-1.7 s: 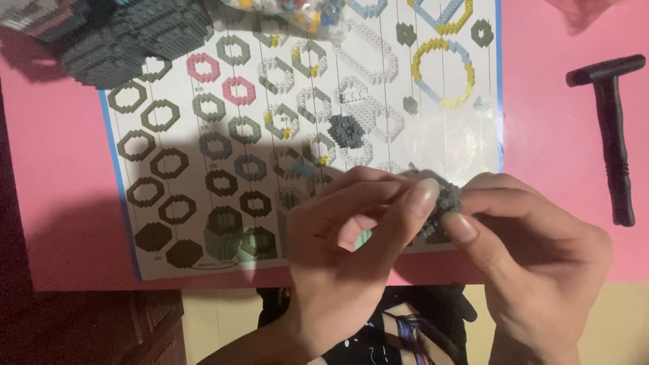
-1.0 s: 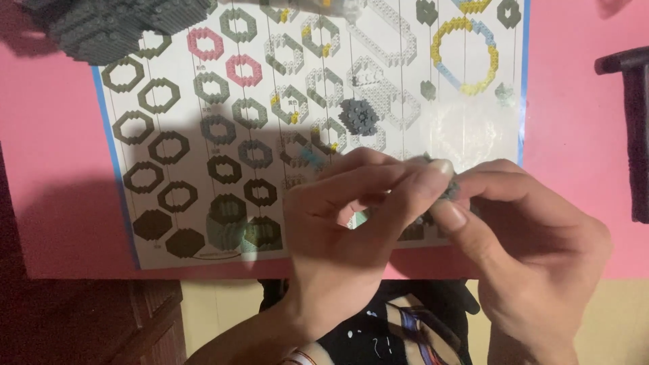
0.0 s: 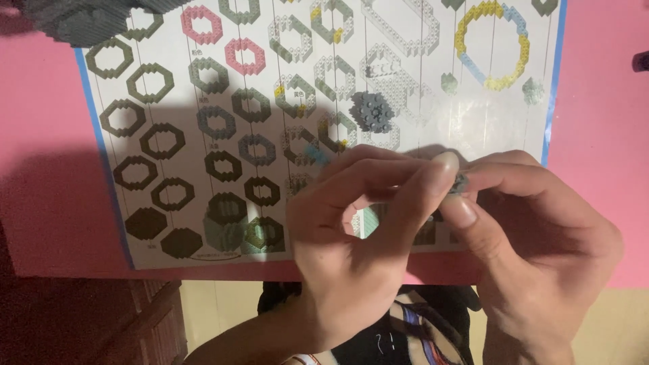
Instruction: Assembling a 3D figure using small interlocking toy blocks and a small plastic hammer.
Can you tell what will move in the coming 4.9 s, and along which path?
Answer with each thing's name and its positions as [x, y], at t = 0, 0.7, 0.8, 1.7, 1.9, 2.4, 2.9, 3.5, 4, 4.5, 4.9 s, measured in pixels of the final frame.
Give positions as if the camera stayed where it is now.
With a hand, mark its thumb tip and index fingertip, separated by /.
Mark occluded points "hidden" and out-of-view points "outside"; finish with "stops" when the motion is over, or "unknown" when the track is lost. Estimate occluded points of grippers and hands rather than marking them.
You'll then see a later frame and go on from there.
small gray oval block assembly: [452, 189] [449, 175] [449, 174] [437, 196] [437, 197] [443, 198] [445, 202] [436, 209] stops
left hand: [446, 177]/[446, 178] [439, 175]/[436, 169] [437, 174]/[435, 168] [428, 175]/[428, 174] [426, 174]/[422, 176] [434, 177]/[429, 178] [442, 182]/[434, 184] [436, 182]/[436, 182] [434, 179]/[430, 191] stops
right hand: [449, 199]/[463, 187] [451, 186]/[460, 180] [452, 183]/[459, 178] [449, 197]/[454, 188] [447, 199]/[450, 190] [454, 203]/[460, 187] [469, 193]/[479, 181] [454, 197]/[450, 183] [453, 208]/[455, 192] [454, 215]/[457, 194] [457, 215]/[459, 196]

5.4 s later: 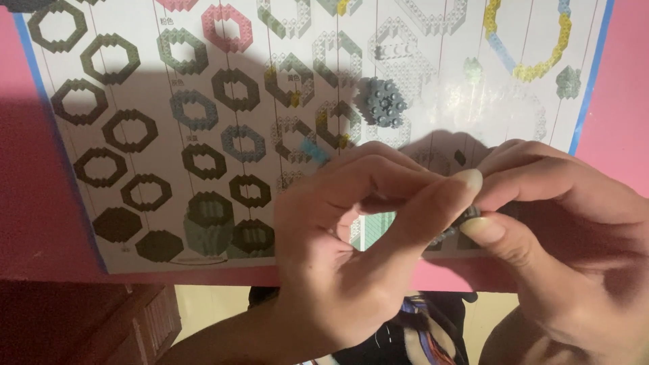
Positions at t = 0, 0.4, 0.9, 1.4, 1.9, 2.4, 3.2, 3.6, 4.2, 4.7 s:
small gray oval block assembly: [459, 221] [460, 224] [458, 198] [449, 196] [471, 232] [487, 228] [483, 236] [481, 224] [477, 228] [473, 231]
left hand: [464, 193]/[457, 204] [464, 196]/[454, 222] [454, 197]/[459, 181] [430, 192]/[441, 183] [467, 230]/[484, 207] [490, 213]/[491, 198] [508, 217]/[507, 205] [506, 212]/[495, 210] [494, 204]/[495, 202] [497, 213]/[498, 193]
right hand: [473, 218]/[477, 205] [477, 220]/[477, 210] [456, 208]/[467, 201] [452, 203]/[460, 201] [492, 234]/[486, 220] [506, 233]/[489, 204] [483, 232]/[474, 216] [465, 236]/[506, 190] [439, 264]/[521, 189] [475, 221]/[498, 187]

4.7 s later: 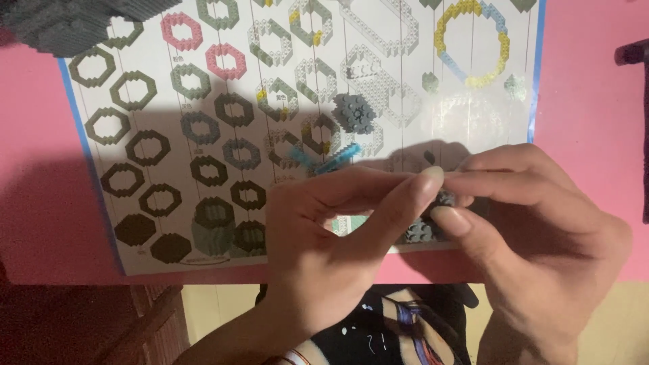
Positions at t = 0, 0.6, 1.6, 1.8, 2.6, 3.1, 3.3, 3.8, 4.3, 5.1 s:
small gray oval block assembly: [430, 215] [435, 191] [438, 215] [440, 213] [446, 224] [455, 232] [460, 247] [468, 226] [471, 237] [453, 232]
left hand: [431, 191]/[439, 179] [427, 203]/[416, 175] [424, 200]/[425, 195] [414, 189]/[436, 212] [437, 211]/[445, 200] [444, 216]/[449, 217] [446, 217]/[443, 215] [443, 216]/[449, 188] [455, 230]/[465, 217] [439, 207]/[455, 197]
right hand: [439, 211]/[455, 180] [438, 199]/[453, 187] [440, 229]/[452, 206] [448, 216]/[457, 205] [441, 235]/[453, 216] [456, 240]/[468, 238] [458, 254]/[457, 247] [479, 246]/[476, 213] [484, 256]/[469, 211] [480, 252]/[463, 212]

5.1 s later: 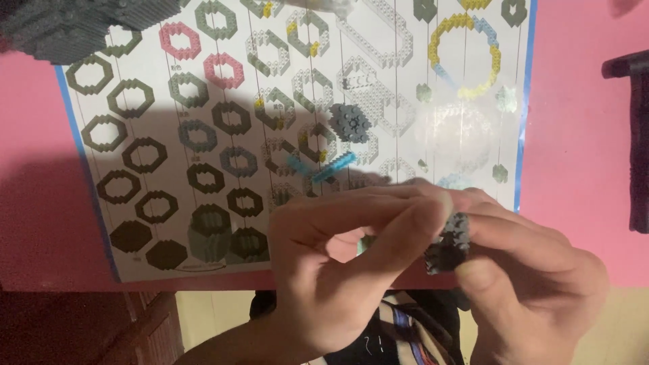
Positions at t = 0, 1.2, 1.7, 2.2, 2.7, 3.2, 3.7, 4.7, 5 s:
small gray oval block assembly: [449, 243] [407, 185] [407, 184] [404, 183] [403, 185] [403, 185] [403, 183] [394, 188] [401, 185]
small black plastic hammer: [639, 130] [639, 131] [529, 216] [458, 239] [483, 264] [475, 231] [465, 233] [462, 221] [461, 234]
left hand: [435, 221]/[451, 211] [430, 190]/[407, 151] [425, 209]/[377, 194] [403, 195]/[377, 203] [401, 197]/[378, 204] [404, 199]/[381, 195] [399, 202]/[378, 194] [413, 189]/[367, 179] [396, 190]/[383, 186]
right hand: [475, 262]/[458, 222] [625, 234]/outside [603, 278]/[576, 283] [515, 297]/[489, 313] [513, 314]/[489, 321] [522, 301]/[497, 312] [502, 292]/[491, 308] [499, 285]/[480, 303] [505, 301]/[482, 309]

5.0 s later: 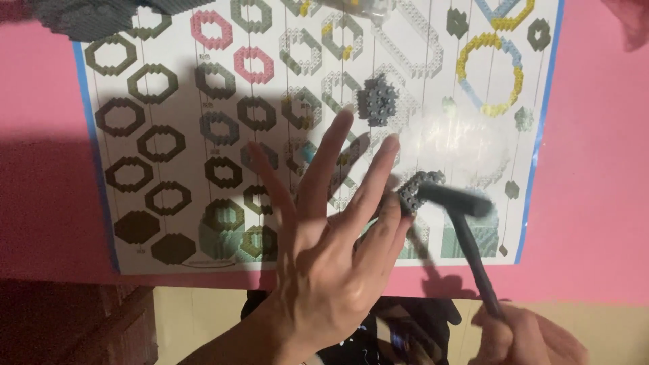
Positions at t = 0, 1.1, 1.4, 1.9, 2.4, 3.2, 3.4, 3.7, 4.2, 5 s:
small gray oval block assembly: [418, 191] [429, 202] [465, 246] [472, 290] [461, 256] [490, 178] [475, 187] [474, 177] [481, 168] [467, 186]
small black plastic hammer: [469, 243] [601, 186] [640, 170] stops
left hand: [410, 196]/[402, 191] [415, 192]/[414, 226] [448, 244]/[435, 255] [465, 309]/[453, 259] [456, 259]/[450, 254] [512, 178]/[495, 177] [472, 160]/[459, 182] [473, 138]/[478, 186] [472, 144]/[483, 154] [452, 105]/[481, 153]

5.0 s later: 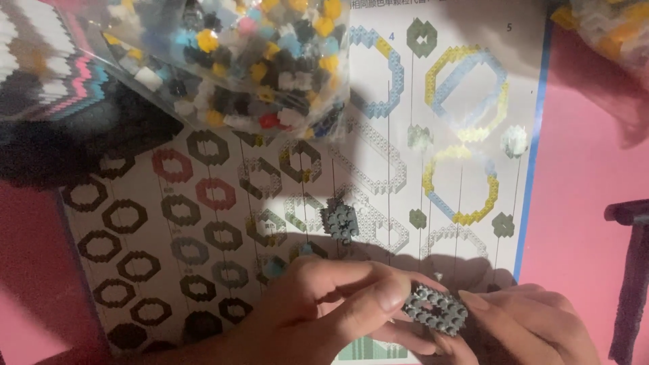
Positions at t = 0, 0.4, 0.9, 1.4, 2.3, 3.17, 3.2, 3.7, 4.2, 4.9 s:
small gray oval block assembly: [434, 308] [436, 311] [437, 314] [432, 320] [431, 329] [420, 328] [422, 331] [412, 355] [420, 355] [430, 355]
left hand: [394, 271]/[443, 284] [395, 285]/[443, 288] [404, 333]/[446, 289] [390, 309]/[431, 280] [395, 303]/[434, 289] [400, 352]/[438, 306] [399, 360]/[442, 309] outside/[465, 344] unknown
right hand: [445, 316]/[469, 293] [440, 319]/[467, 295] [459, 326]/[467, 296] [459, 342]/[453, 308] [447, 337]/[446, 308] [406, 341]/[450, 308] [407, 341]/[450, 309] outside/[496, 322] outside outside

